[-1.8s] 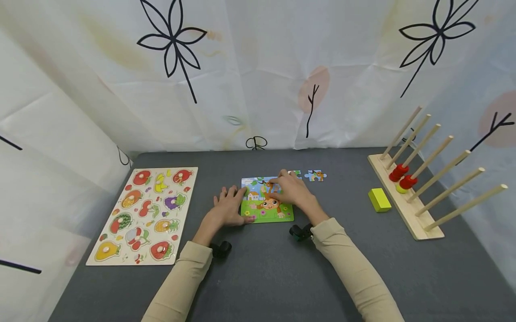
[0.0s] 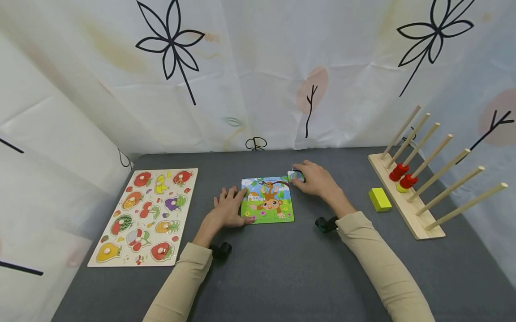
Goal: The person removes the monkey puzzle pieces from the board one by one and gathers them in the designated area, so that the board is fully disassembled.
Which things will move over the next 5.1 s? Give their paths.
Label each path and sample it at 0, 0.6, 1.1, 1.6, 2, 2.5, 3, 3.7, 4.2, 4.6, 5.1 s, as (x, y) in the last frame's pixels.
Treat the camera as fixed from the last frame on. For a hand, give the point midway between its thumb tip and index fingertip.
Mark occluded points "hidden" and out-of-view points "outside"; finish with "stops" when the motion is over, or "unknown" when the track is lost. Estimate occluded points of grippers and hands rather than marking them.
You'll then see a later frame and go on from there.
sky and branch corner puzzle piece: (297, 176) (335, 168) (337, 175) (334, 174) (339, 176) stops
right hand: (292, 173) (331, 166) (334, 173) (323, 170) (290, 176) (259, 191) (245, 201) (246, 204) (249, 205) (249, 205) (247, 201)

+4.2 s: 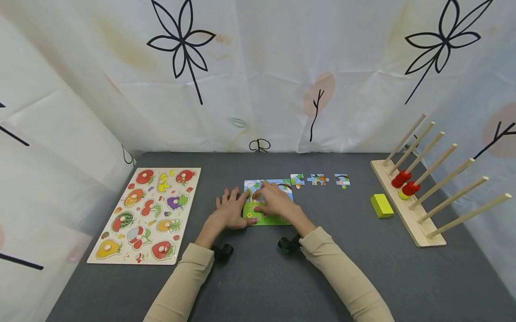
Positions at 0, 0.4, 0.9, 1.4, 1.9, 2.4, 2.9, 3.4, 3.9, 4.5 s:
puzzle piece with white house: (255, 199) (255, 200) (255, 198) (255, 199) (263, 194) (286, 194) (299, 196) (306, 199) stops
right hand: (251, 206) (251, 206) (250, 202) (249, 202) (257, 197) (281, 197) (294, 197) (301, 200) (283, 198) (264, 202)

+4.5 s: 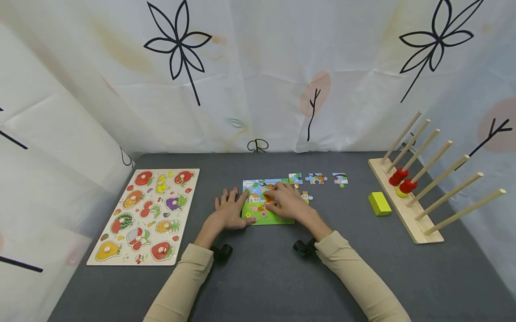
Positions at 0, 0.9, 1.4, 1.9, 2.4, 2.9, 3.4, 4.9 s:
puzzle piece with monkey body: (268, 199) (269, 197) (269, 197) (269, 198) (269, 199) (268, 201) (270, 201) (318, 200)
right hand: (263, 201) (261, 200) (261, 199) (262, 200) (262, 201) (264, 202) (263, 200) (312, 200)

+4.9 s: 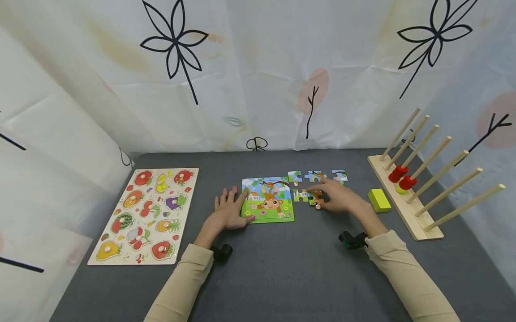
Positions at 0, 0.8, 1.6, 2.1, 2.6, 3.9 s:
right hand: (311, 198) (320, 196) (291, 203) (273, 211) (266, 208) (261, 204)

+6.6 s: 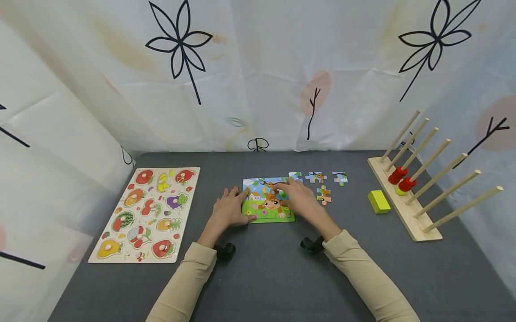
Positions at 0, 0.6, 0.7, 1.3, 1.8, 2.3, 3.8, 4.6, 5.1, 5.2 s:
blue and green edge puzzle piece: (282, 196) (283, 196) (283, 195) (283, 196) (284, 196) (288, 195) (347, 188) (350, 191) stops
right hand: (275, 199) (276, 199) (276, 199) (277, 200) (280, 198) (284, 197) (345, 187) (349, 193) (342, 190) (338, 187)

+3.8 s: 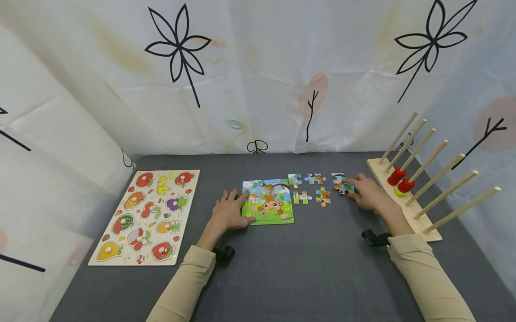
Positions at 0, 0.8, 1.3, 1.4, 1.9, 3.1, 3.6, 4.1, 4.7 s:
right hand: (344, 188) (348, 195) (341, 191) (337, 188) (303, 188) (261, 201) (252, 212) (248, 218) (247, 219)

